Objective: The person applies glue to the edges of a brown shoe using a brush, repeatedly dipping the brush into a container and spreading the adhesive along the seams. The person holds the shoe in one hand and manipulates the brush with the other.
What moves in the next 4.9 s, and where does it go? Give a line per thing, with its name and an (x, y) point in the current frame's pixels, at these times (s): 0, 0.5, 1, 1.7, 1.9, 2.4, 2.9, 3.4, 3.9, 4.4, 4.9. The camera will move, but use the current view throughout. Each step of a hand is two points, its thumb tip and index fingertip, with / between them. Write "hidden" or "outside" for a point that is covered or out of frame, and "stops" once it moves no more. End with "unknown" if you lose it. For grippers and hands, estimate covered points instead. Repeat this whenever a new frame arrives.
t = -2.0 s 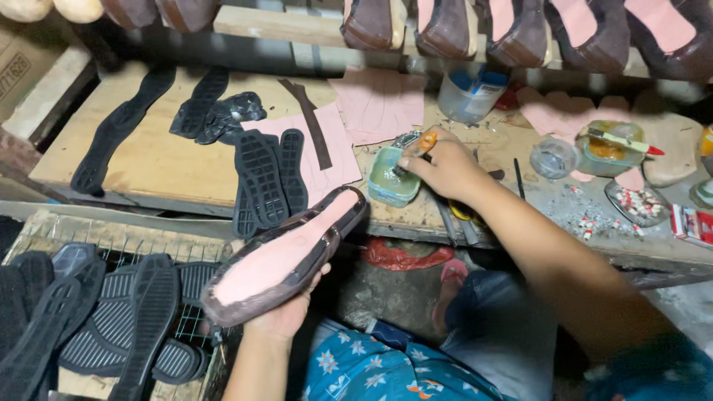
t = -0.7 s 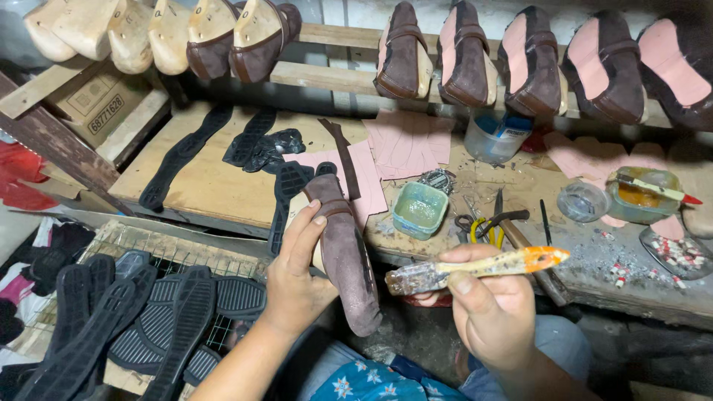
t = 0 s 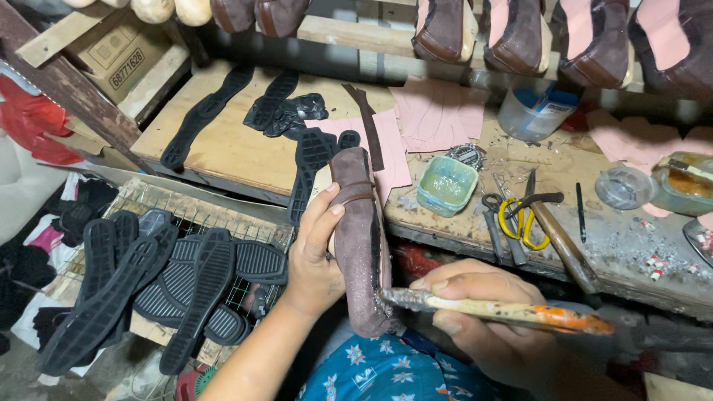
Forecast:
brown suede shoe on a last: (359, 239) (354, 234) (352, 240) (368, 250) (369, 252) (374, 254) (387, 273) (394, 279) (391, 279) (396, 284) (397, 283)
glue brush with orange-tipped handle: (496, 311) (477, 310) (472, 332) (494, 319) (495, 327) (492, 333) (502, 324) (501, 316) (502, 325) (502, 315) (499, 324)
left hand: (370, 243)/(340, 209) (362, 238)/(332, 203) (362, 245)/(331, 204) (379, 262)/(349, 207) (380, 265)/(350, 207) (388, 273)/(357, 208) (410, 313)/(384, 237) (414, 317)/(390, 243) (412, 319)/(392, 251) (418, 324)/(398, 254) (421, 328)/(403, 256)
right hand: (447, 320)/(447, 288) (429, 312)/(431, 279) (429, 336)/(430, 298) (440, 316)/(451, 283) (440, 321)/(449, 288) (440, 330)/(449, 293) (449, 315)/(454, 288) (457, 313)/(453, 281) (456, 321)/(458, 301) (454, 311)/(452, 287) (451, 318)/(452, 294)

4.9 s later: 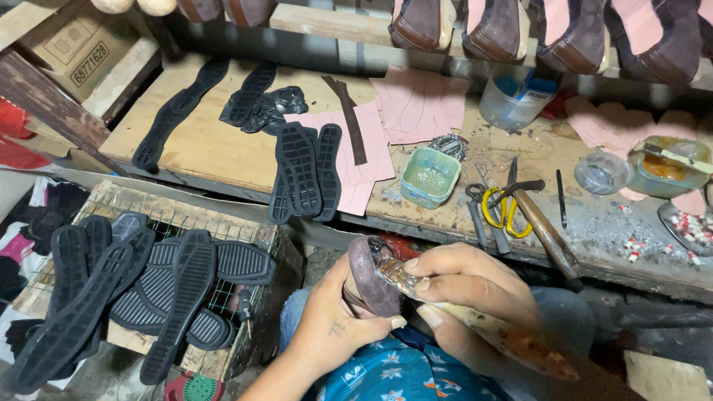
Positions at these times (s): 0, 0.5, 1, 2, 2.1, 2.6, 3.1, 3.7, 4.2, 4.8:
brown suede shoe on a last: (373, 278) (371, 279) (366, 292) (286, 281) (285, 282) (355, 265) (380, 274) (372, 275) stops
glue brush with orange-tipped handle: (475, 320) (466, 333) (495, 294) (440, 165) (452, 157) (498, 179) (508, 244) (514, 233) (511, 257) (502, 264)
left hand: (398, 323)/(380, 250) (394, 326)/(381, 262) (382, 318)/(357, 245) (222, 294)/(272, 242) (225, 287)/(276, 243) (345, 300)/(344, 217) (383, 332)/(377, 221) (379, 328)/(362, 228) stops
right hand: (426, 315)/(425, 291) (418, 323)/(420, 303) (449, 320)/(449, 295) (430, 175)/(439, 163) (441, 165)/(449, 157) (494, 179)/(482, 177) (467, 240)/(483, 216) (471, 237)/(483, 211) (462, 260)/(479, 233) (453, 260)/(465, 237)

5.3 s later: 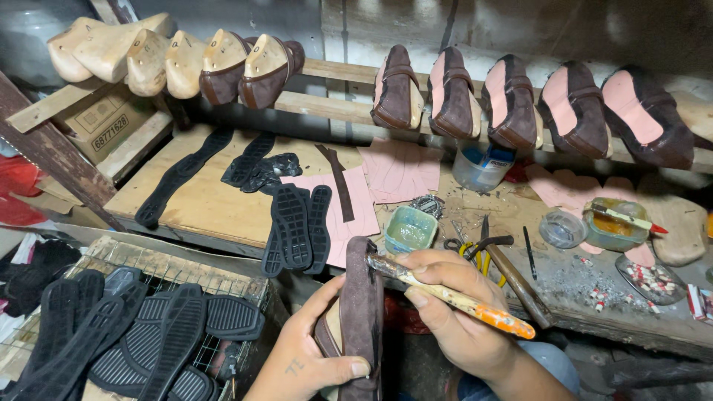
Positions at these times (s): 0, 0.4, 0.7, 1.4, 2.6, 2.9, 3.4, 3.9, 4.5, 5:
brown suede shoe on a last: (356, 325) (359, 323) (357, 320) (361, 318) (362, 321) (360, 321) (362, 321) (351, 326) (356, 319) (376, 314)
glue brush with orange-tipped handle: (450, 296) (448, 304) (445, 317) (441, 308) (442, 314) (446, 320) (452, 298) (423, 218) (458, 236) (485, 266)
left hand: (362, 367)/(350, 282) (360, 358)/(354, 279) (358, 350)/(352, 274) (361, 340)/(351, 270) (364, 330)/(360, 269) (362, 332)/(359, 271) (360, 349)/(360, 270) (352, 353)/(346, 276) (361, 349)/(348, 270) (384, 358)/(364, 273)
right hand: (417, 296)/(423, 276) (413, 303)/(419, 283) (414, 317)/(418, 296) (409, 306)/(413, 283) (411, 315)/(409, 295) (414, 324)/(413, 306) (421, 302)/(416, 286) (415, 228)/(435, 194) (443, 234)/(437, 242) (456, 271)/(461, 251)

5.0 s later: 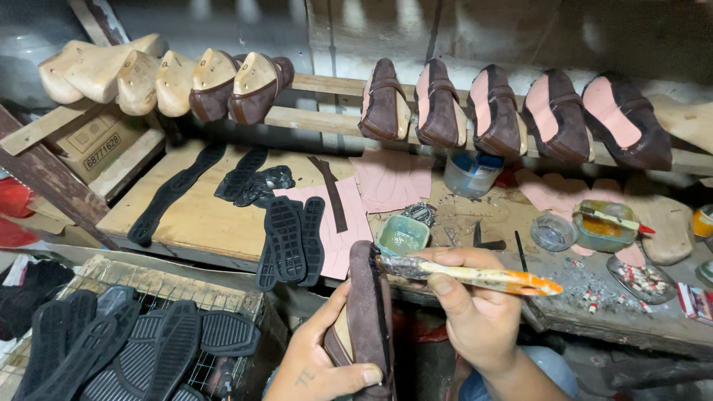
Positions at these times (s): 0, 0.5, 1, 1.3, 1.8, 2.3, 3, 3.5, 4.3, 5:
brown suede shoe on a last: (364, 326) (359, 330) (358, 332) (358, 332) (357, 328) (353, 329) stops
glue brush with orange-tipped handle: (468, 275) (463, 292) (449, 294) (448, 299) (446, 304) (439, 313) (438, 278) (429, 292) (420, 312) (429, 334)
left hand: (372, 371)/(353, 285) (368, 373)/(352, 285) (364, 373)/(351, 286) (365, 367)/(350, 283) (364, 359)/(351, 277) (358, 350)/(348, 276) (349, 357)/(353, 284) (313, 335)/(345, 294) (323, 310)/(342, 285) (325, 309)/(345, 288)
right hand: (440, 281)/(444, 261) (425, 295)/(428, 278) (416, 296)/(414, 278) (415, 301)/(413, 284) (413, 309)/(413, 290) (409, 320)/(407, 303) (410, 290)/(410, 273) (402, 305)/(398, 290) (393, 324)/(390, 311) (398, 340)/(396, 326)

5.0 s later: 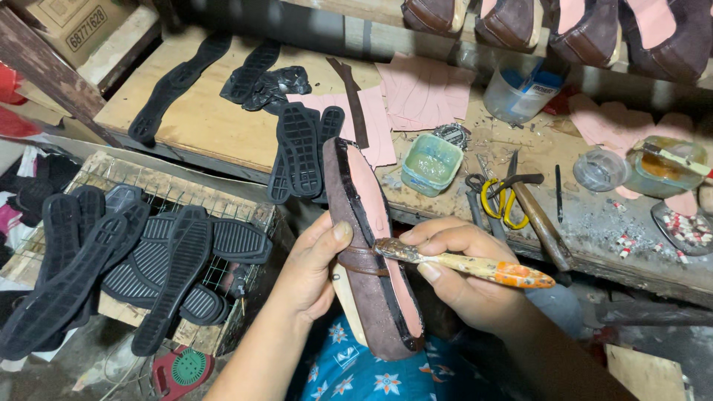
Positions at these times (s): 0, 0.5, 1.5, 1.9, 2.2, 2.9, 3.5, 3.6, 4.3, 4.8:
brown suede shoe on a last: (370, 250) (369, 249) (366, 249) (324, 204) (320, 200) (325, 215) (317, 216) (319, 219) (336, 230) (343, 251)
glue brush with orange-tipped handle: (463, 264) (462, 269) (468, 290) (481, 227) (489, 190) (493, 238) (439, 277) (437, 275) (433, 278) (458, 273)
left hand: (346, 226)/(367, 206) (344, 225)/(366, 209) (338, 223)/(360, 209) (257, 193)/(306, 166) (279, 181)/(310, 157) (278, 175)/(308, 160) (282, 174)/(297, 170) (284, 175)/(300, 172) (303, 192)/(317, 176) (306, 211)/(335, 181)
right hand: (425, 267)/(425, 252) (427, 275)/(425, 261) (426, 288)/(427, 272) (435, 269)/(472, 198) (435, 247)/(499, 150) (493, 247)/(465, 211) (413, 298)/(413, 276) (411, 297)/(410, 275) (403, 294)/(406, 272) (417, 268)/(432, 249)

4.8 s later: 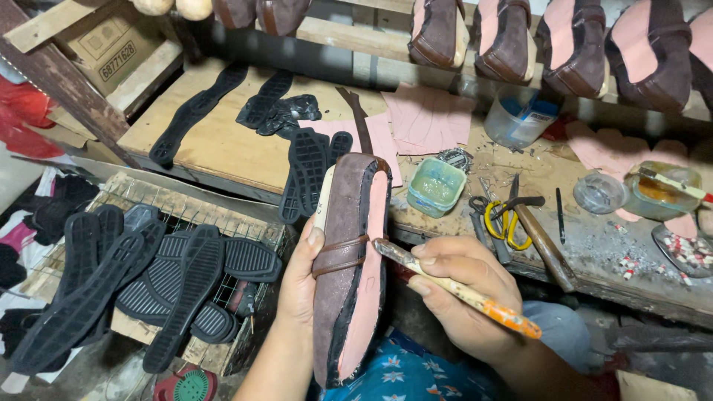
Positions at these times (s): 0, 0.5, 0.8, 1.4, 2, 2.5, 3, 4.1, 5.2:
brown suede shoe on a last: (349, 267) (350, 272) (358, 278) (324, 282) (316, 288) (309, 287) (347, 267) (341, 277) (368, 266)
glue brush with orange-tipped handle: (457, 288) (447, 315) (489, 293) (472, 211) (489, 190) (437, 176) (493, 185) (444, 169) (505, 242)
left hand: (315, 228)/(341, 201) (318, 232)/(343, 206) (326, 248)/(350, 210) (305, 253)/(353, 252) (284, 261)/(339, 258) (262, 268)/(330, 261) (328, 257)/(333, 223) (317, 256)/(331, 235) (352, 258)/(358, 226)
right hand: (418, 284)/(432, 265) (406, 309)/(420, 288) (443, 280)/(461, 261) (463, 216)/(478, 202) (478, 196)/(489, 191) (429, 184)/(440, 174) (477, 185)/(473, 182) (435, 180)/(442, 170) (464, 242)/(475, 222)

